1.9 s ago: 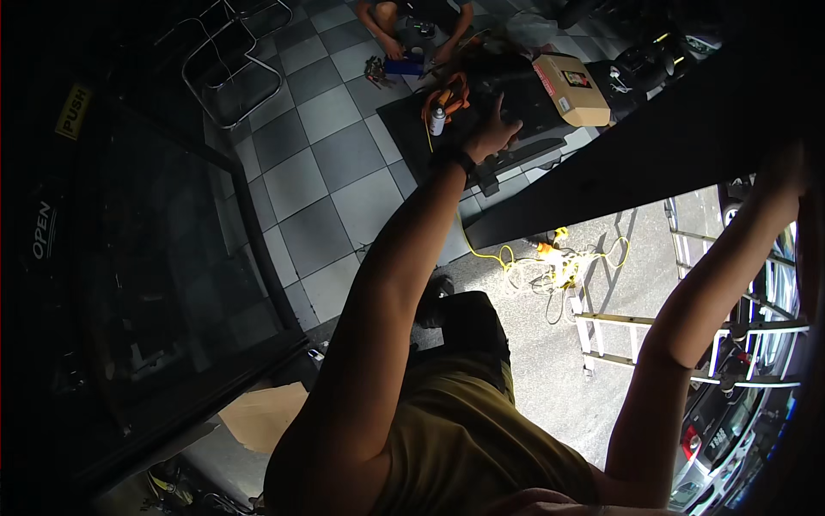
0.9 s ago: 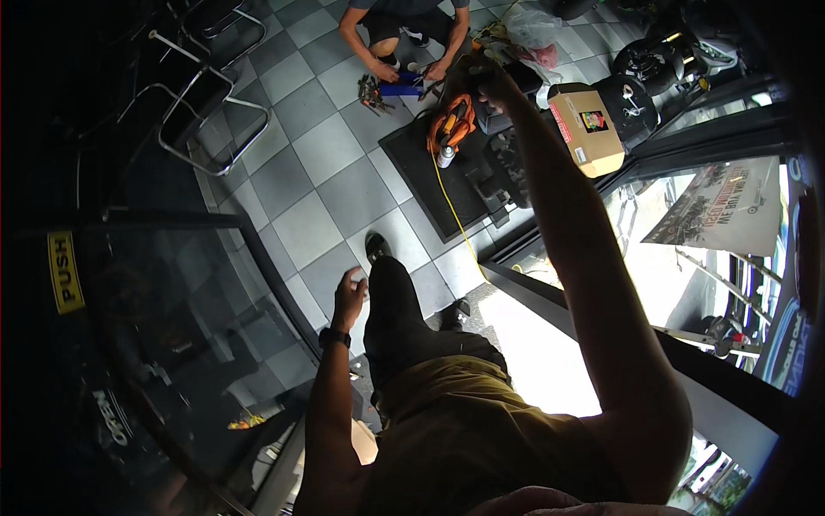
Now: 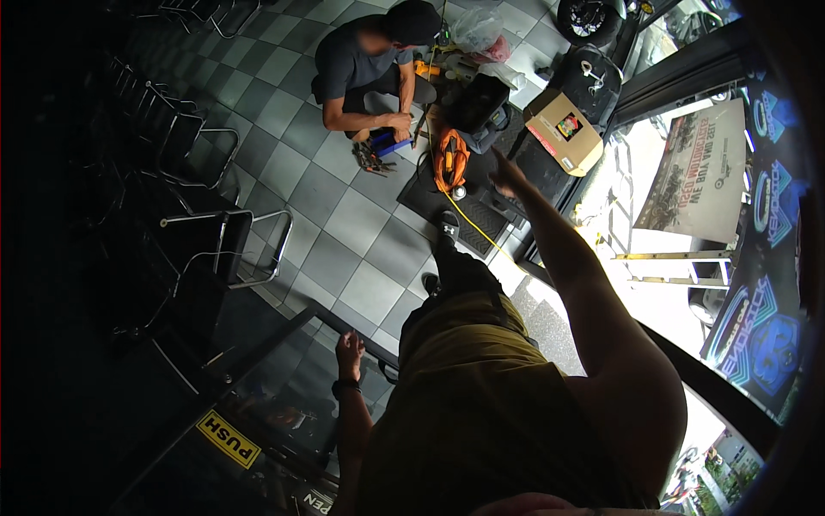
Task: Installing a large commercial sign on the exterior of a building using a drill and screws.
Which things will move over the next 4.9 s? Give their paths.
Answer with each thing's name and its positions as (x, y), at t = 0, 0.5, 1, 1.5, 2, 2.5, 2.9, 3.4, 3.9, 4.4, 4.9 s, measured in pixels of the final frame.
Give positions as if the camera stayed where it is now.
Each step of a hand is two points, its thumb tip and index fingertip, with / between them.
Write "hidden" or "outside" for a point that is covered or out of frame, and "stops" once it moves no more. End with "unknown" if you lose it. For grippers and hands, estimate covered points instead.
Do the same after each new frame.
left hand: (354, 332)/(356, 329) (356, 258)/(356, 254) (323, 196)/(326, 193) (316, 214)/(320, 214) (322, 191)/(326, 189) (321, 202)/(324, 201) (324, 198)/(327, 197) (323, 206)/(327, 204) stops
right hand: (490, 174)/(493, 143) (501, 225)/(504, 212) (497, 230)/(498, 226) (467, 227)/(470, 223) (478, 232)/(480, 227) (476, 231)/(478, 227) (478, 233)/(479, 230) (473, 244)/(474, 238) stops

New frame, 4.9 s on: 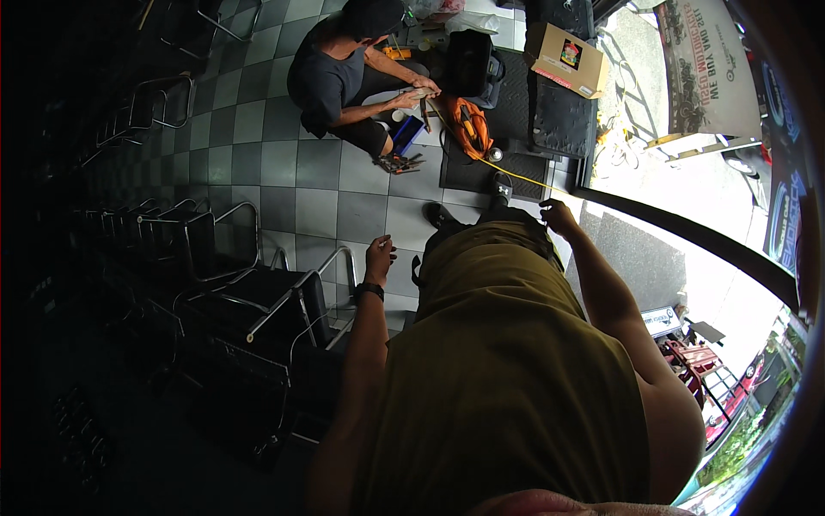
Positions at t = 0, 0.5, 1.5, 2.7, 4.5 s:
blue plastic tool tray: (406, 134) (406, 134) (406, 134) (421, 138) (425, 141)
left hand: (390, 240)/(391, 235) (377, 241)/(378, 237) (431, 181)/(428, 177) (429, 154)/(428, 148) (442, 148)/(430, 149)
right hand: (541, 213)/(539, 205) (528, 212)/(527, 204) (430, 151)/(424, 144) (438, 178)/(430, 171) (445, 182)/(433, 174)

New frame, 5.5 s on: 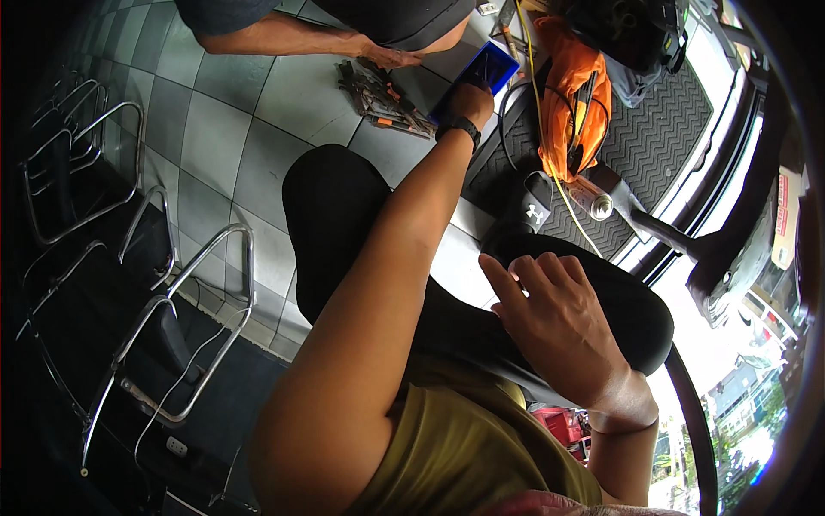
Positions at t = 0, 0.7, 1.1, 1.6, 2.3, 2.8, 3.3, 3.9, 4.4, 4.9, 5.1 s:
bundle of metal files and bits: hidden hidden hidden (486, 73) (484, 80) (442, 60) (393, 61) (403, 79) (399, 89) (415, 88) (424, 88)
left hand: (486, 85)/(473, 94) (498, 76)/(487, 91) (491, 81)/(486, 88) (487, 88)/(475, 88) (490, 96)/(479, 103) (452, 67)/(446, 74) (406, 65)/(402, 71) (413, 90)/(409, 94) (409, 94)/(408, 97) (408, 88)/(415, 96) (413, 91)/(420, 98)

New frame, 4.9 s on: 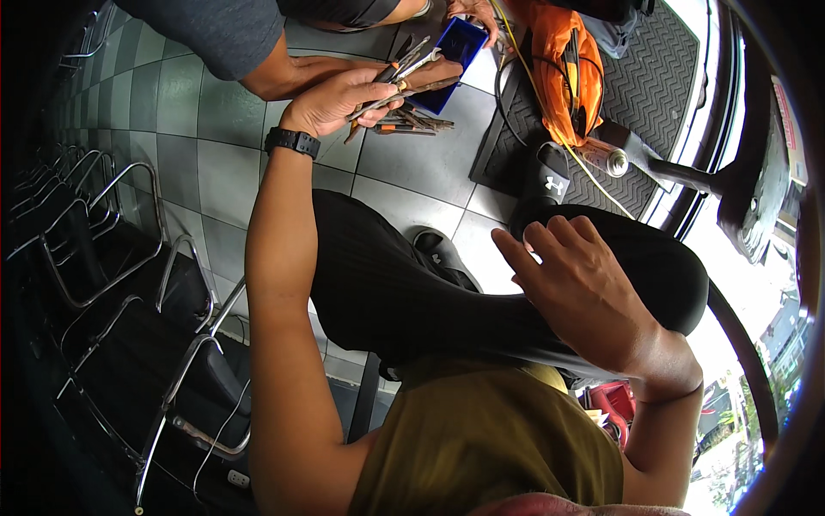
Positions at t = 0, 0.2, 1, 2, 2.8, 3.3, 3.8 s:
bundle of metal files and bits: (398, 84) (406, 81) (426, 99) (460, 41) (436, 69) stops
bunch of pliers and worn hand tools: (405, 120) (405, 120) (405, 120) (405, 120) (405, 120) (360, 92) (357, 90)
left hand: (396, 88)/(405, 94) (401, 89)/(411, 95) (422, 123)/(415, 127) (457, 63)/(447, 54) (363, 80)/(341, 97) (391, 84)/(350, 115) (386, 86)/(358, 106)
right hand: (543, 274)/(518, 236) (541, 275)/(517, 236) (536, 280)/(516, 239) (535, 291)/(515, 247) (547, 284)/(512, 242) (537, 294)/(509, 250) (537, 287)/(508, 247)

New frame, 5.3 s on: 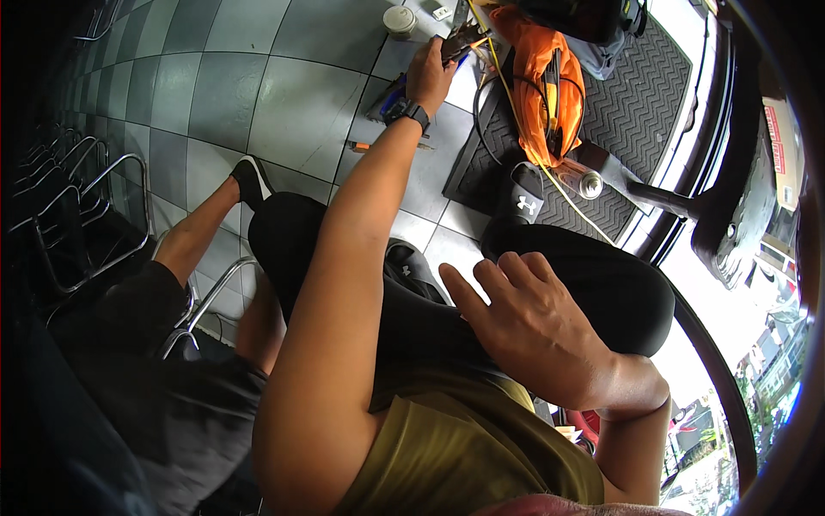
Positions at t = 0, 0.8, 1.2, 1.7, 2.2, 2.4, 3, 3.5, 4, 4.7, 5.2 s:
bunch of pliers and worn hand tools: (456, 45) (440, 63) (440, 63) (440, 63) (440, 63) (440, 63) (440, 63) (445, 55) (443, 56) (451, 56) (449, 37)
orange and black screwdriver: (362, 147) (374, 17) (337, 33) (365, 71) (380, 72) (401, 71) hidden hidden hidden hidden hidden
left hand: (454, 59)/(443, 44) (384, 33)/(388, 28) (349, 43)/(359, 33) (367, 90)/(371, 90) (387, 91)/(384, 89) (397, 90)/(395, 86) (416, 96)/(400, 81) (441, 68)/(428, 64) (445, 72)/(434, 58) (456, 62)/(451, 62) (450, 11)/(443, 17)

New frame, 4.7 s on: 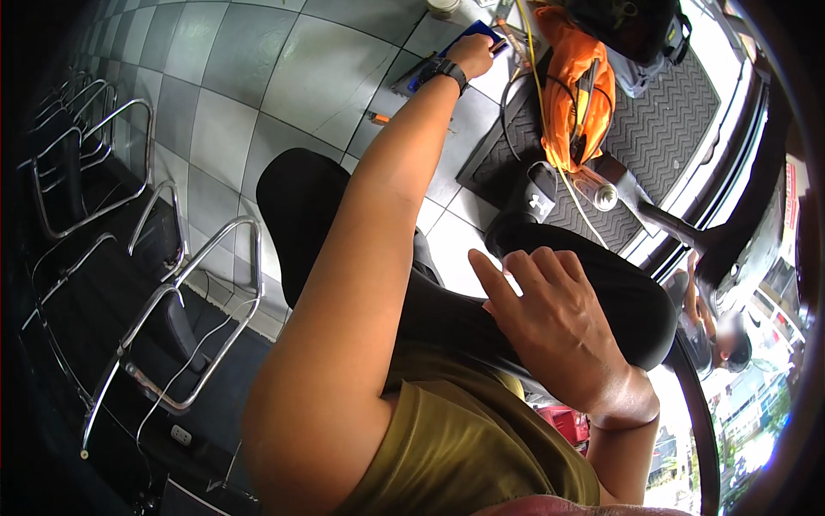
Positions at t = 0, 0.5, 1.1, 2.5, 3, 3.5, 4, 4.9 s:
bunch of pliers and worn hand tools: (491, 45) (497, 25) hidden (456, 48) (450, 72) (450, 72) (450, 72) hidden
few thin files and orange-handled tools: (415, 122) (415, 122) (415, 122) (415, 122) (415, 122) (421, 127) (415, 151) (449, 85)
left hand: (494, 52)/(489, 51) (501, 1)/(493, 6) (399, 57)/(398, 42) (435, 66)/(426, 66) (413, 94)/(403, 92) (411, 131)/(415, 117) (419, 145)/(415, 147) (436, 71)/(437, 74)
right hand: (518, 308)/(490, 260) (521, 306)/(497, 257) (511, 318)/(491, 269) (488, 317)/(470, 270) (506, 316)/(477, 267) (505, 319)/(476, 269) (498, 308)/(481, 260) (495, 309)/(481, 262)

